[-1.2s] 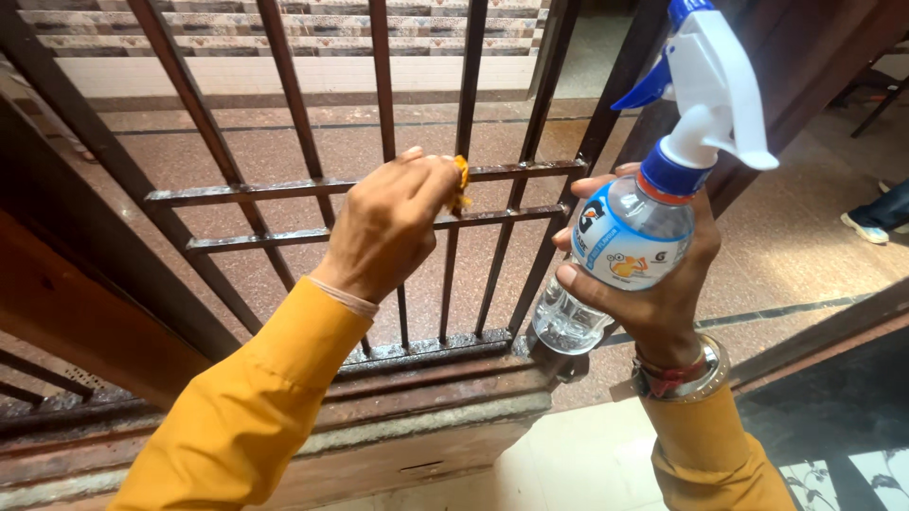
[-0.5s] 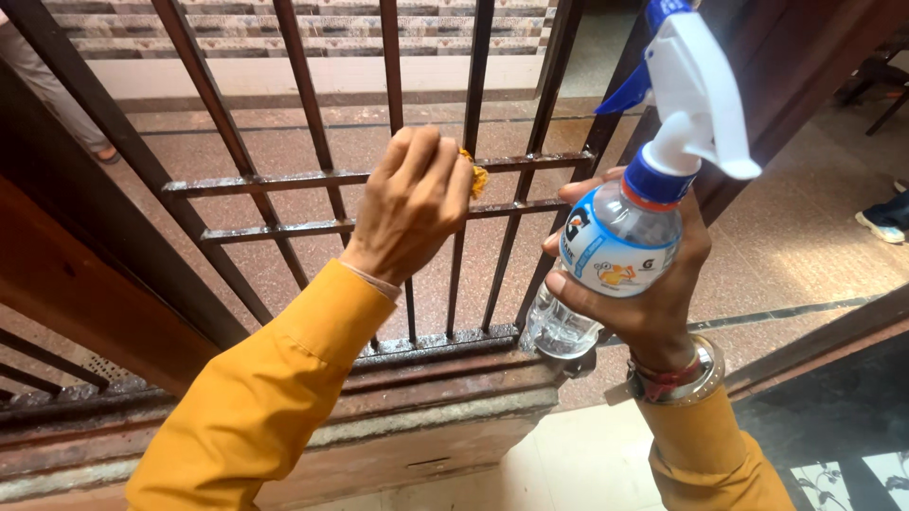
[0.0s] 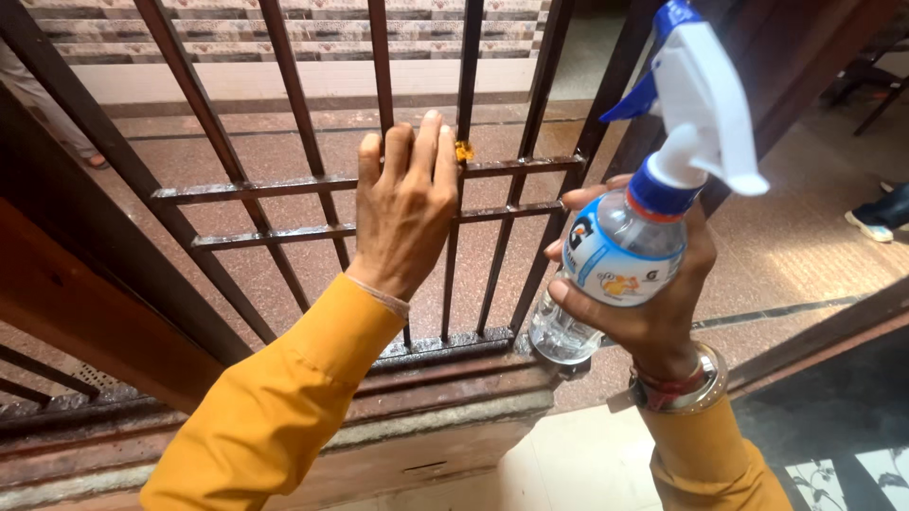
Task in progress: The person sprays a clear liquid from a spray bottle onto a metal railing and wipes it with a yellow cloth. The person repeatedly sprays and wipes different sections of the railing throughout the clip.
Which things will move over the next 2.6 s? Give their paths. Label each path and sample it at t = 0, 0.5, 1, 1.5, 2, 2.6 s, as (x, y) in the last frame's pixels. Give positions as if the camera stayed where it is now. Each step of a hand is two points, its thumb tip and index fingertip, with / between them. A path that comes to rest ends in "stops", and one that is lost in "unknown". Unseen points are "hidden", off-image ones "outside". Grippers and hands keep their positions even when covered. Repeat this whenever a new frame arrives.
clear spray bottle with blue and white trigger: (635, 227) (639, 232) (651, 236) (642, 251) (642, 255) (680, 261)
yellow cloth: (460, 153) (464, 180) (455, 154) (465, 151) (475, 141) (489, 126)
left hand: (439, 152)/(437, 120) (465, 166)/(448, 157) (437, 145)/(437, 126) (418, 165)/(461, 146) (435, 160)/(447, 150) (482, 140)/(479, 127)
right hand: (554, 274)/(623, 178) (554, 283)/(619, 181) (561, 285)/(638, 183) (554, 299)/(630, 196) (555, 305)/(625, 206) (583, 311)/(660, 214)

